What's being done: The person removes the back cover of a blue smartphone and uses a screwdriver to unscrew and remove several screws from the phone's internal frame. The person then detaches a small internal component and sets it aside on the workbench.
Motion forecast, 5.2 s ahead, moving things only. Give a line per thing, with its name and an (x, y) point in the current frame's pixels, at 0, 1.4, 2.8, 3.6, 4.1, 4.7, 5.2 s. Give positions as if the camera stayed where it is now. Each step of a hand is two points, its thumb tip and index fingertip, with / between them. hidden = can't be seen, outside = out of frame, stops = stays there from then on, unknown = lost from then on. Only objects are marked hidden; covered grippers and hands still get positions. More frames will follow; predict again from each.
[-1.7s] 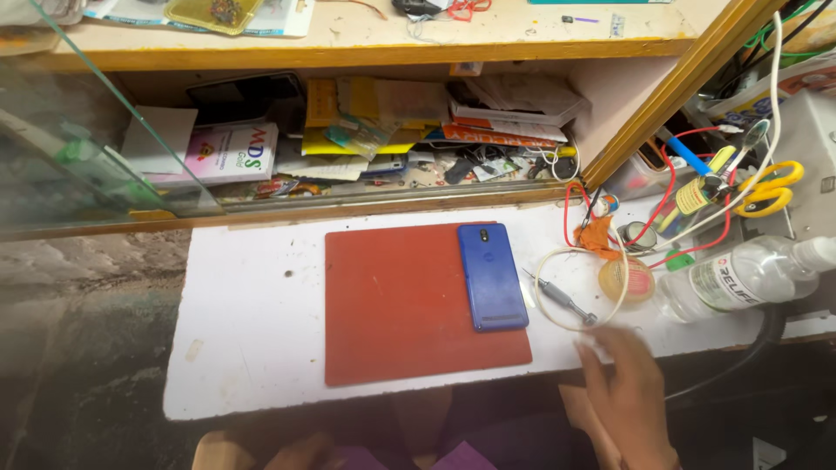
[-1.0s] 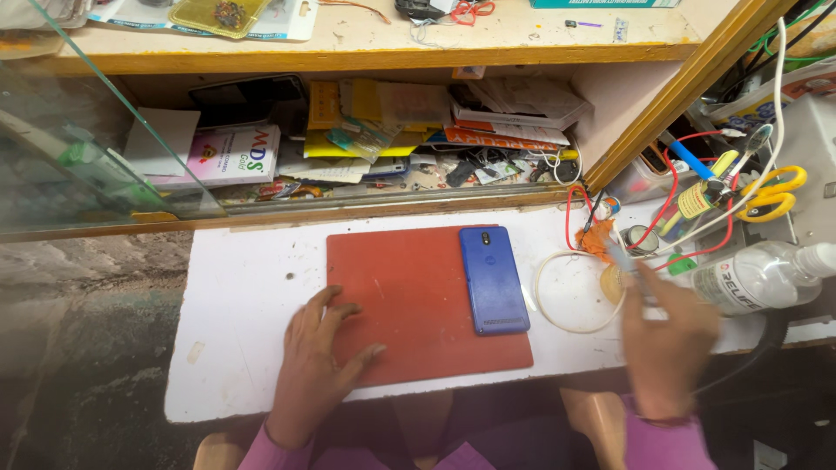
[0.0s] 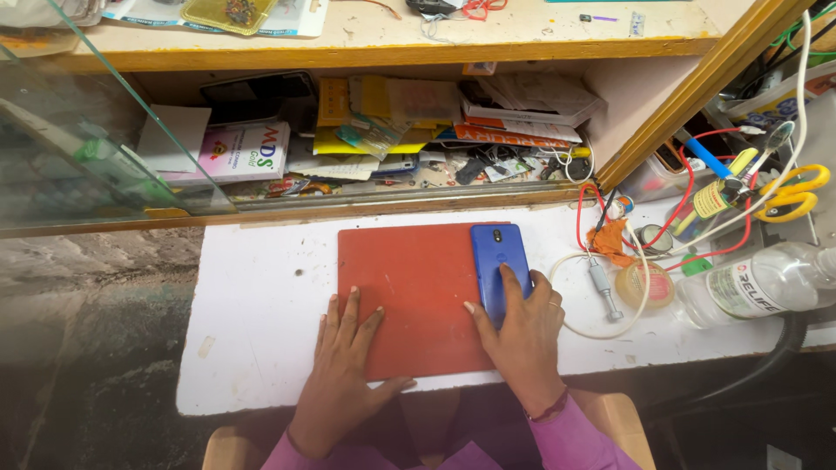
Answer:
blue smartphone: (502, 272) (432, 257) (454, 279) (468, 272) (467, 239) (452, 248) (451, 244)
blue phone back cover: (502, 272) (432, 257) (455, 276) (468, 272) (467, 237) (451, 245) (451, 239)
left hand: (411, 382)/(379, 310) (434, 263)/(402, 205) (474, 311)/(426, 223) (434, 281)/(432, 256) (441, 263)/(444, 248) (432, 262)/(442, 246) (431, 265)/(440, 226)
right hand: (469, 305)/(506, 264) (450, 301)/(445, 266) (456, 238)/(449, 221) (489, 288)/(482, 264) (469, 251)/(486, 200) (428, 276)/(461, 208) (422, 271)/(458, 209)

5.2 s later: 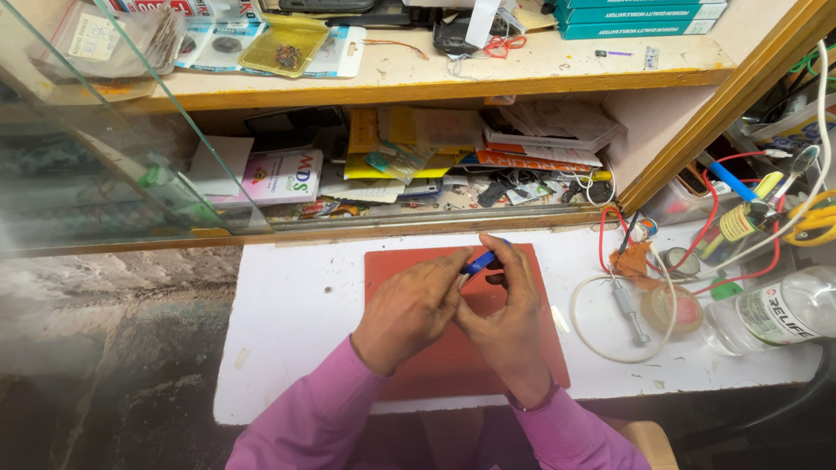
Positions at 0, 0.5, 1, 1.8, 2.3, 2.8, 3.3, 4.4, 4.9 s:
blue smartphone: (478, 266) (479, 267) (467, 286) (478, 328) (478, 325) (475, 320) (455, 320) (455, 340) (453, 336)
blue phone back cover: (478, 262) (479, 260) (461, 279) (354, 285) (317, 304) (303, 304) stops
left hand: (457, 287)/(466, 250) (462, 287)/(471, 250) (449, 277)/(459, 244) (348, 270)/(365, 263) (312, 290)/(306, 274) (318, 304)/(322, 312) (410, 397)/(383, 323) (441, 379)/(435, 325) (471, 373)/(515, 358)
right hand: (449, 292)/(484, 235) (448, 294)/(491, 241) (452, 306)/(490, 252) (493, 364)/(508, 312) (460, 361)/(497, 333) (455, 358)/(487, 323) (433, 371)/(481, 320) (522, 341)/(522, 294) (632, 313)/(652, 298)

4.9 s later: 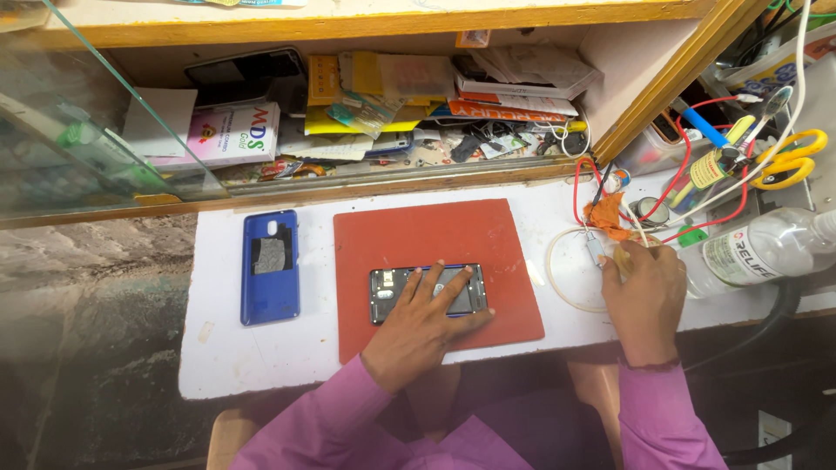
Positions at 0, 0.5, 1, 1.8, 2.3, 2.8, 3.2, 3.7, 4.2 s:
silver precision screwdriver: (597, 251) (603, 256) (639, 247) (559, 276) (519, 276) (746, 247) outside outside outside
left hand: (446, 329)/(489, 311) (410, 328)/(399, 265) (404, 338)/(380, 267) (406, 364)/(382, 267) (396, 339)/(374, 269) (397, 336)/(378, 267) (399, 334)/(383, 266) (397, 331)/(383, 262) (401, 323)/(389, 257)
right hand: (604, 260)/(624, 244) (598, 271)/(617, 249) (634, 260)/(654, 248) (557, 291)/(564, 267) (521, 282)/(514, 269) (748, 268)/(746, 231) outside outside outside

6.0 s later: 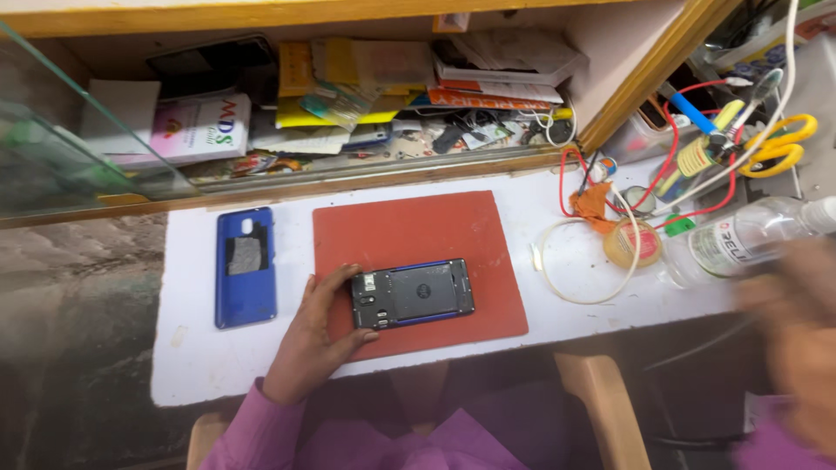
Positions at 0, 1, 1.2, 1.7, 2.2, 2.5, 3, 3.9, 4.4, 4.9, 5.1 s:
blue smartphone: (411, 295) (389, 319) (392, 321) (391, 321) (391, 323) (392, 324) (392, 323) stops
silver precision screwdriver: hidden (504, 323) (489, 328) (484, 326) (467, 320) (460, 314) (454, 313) (459, 322) (458, 322) (469, 333) (481, 329)
left hand: (372, 336)/(350, 269) (359, 387)/(329, 297) (353, 373)/(327, 296) (351, 372)/(328, 298) (352, 369)/(327, 303) (350, 368)/(325, 304) (350, 370)/(324, 304) (348, 371)/(323, 305) (350, 375)/(320, 306) (367, 365)/(357, 327) (388, 351)/(384, 322)
right hand: (750, 242)/(774, 208) (508, 333)/(512, 308) (491, 335)/(492, 312) (488, 335)/(483, 311) (447, 326)/(455, 300) (449, 326)/(453, 314) (447, 322)/(446, 309) (444, 337)/(451, 299) (442, 337)/(449, 301) (474, 344)/(464, 328) (486, 342)/(481, 328)

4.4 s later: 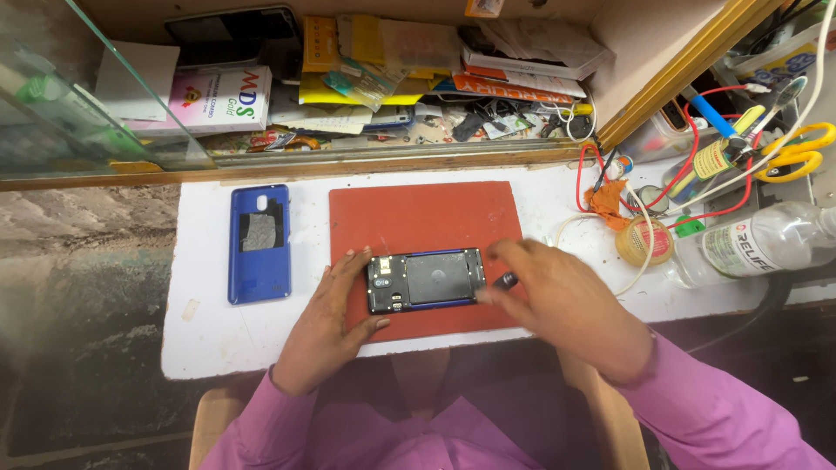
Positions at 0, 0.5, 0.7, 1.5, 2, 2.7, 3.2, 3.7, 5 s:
silver precision screwdriver: (503, 282) (514, 293) (527, 290) (505, 256) (528, 263) (526, 275) (511, 272) (501, 263) (495, 266)
tiny screw: hidden hidden (490, 288) (373, 221) (346, 201) (353, 199) stops
left hand: (386, 322)/(365, 251) (406, 313)/(401, 275) (429, 302)/(427, 274) (374, 218)/(365, 218) (343, 200)/(343, 195) (389, 320)/(381, 252) stops
right hand: (486, 294)/(496, 260) (518, 304)/(510, 287) (531, 303)/(528, 289) (501, 269)/(507, 253) (522, 276)/(529, 256) (526, 284)/(528, 260) (509, 278)/(509, 257) (504, 278)/(487, 266) (490, 257)/(499, 247)

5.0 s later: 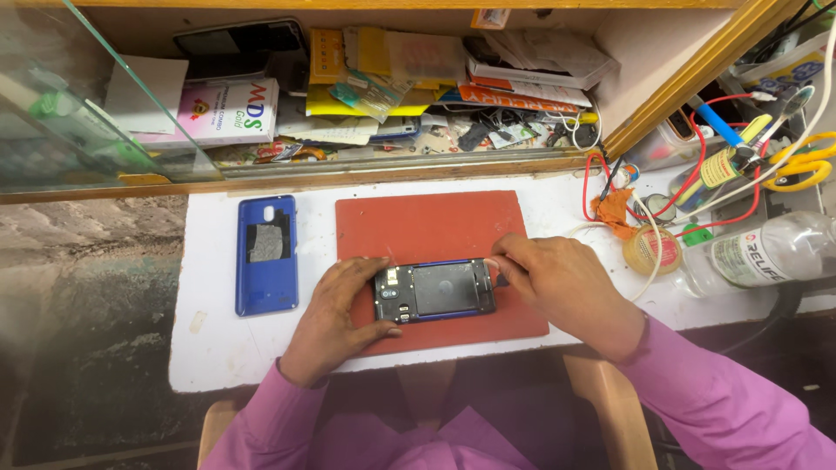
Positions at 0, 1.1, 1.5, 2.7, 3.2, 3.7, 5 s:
silver precision screwdriver: (502, 278) (523, 275) (537, 274) (503, 259) (497, 261) (501, 259) (522, 272)
tiny screw: hidden (475, 275) (405, 249) (363, 230) stops
left hand: (398, 335)/(387, 263) (470, 285)/(468, 271) (405, 247)/(400, 242) (398, 334)/(384, 262) (398, 332)/(376, 258) (398, 333)/(376, 257) (400, 303)/(380, 250)
right hand: (497, 269)/(506, 259) (526, 291)/(524, 266) (536, 289)/(537, 263) (486, 266)/(499, 239) (493, 254)/(509, 234) (488, 273)/(487, 233) (529, 283)/(517, 267)

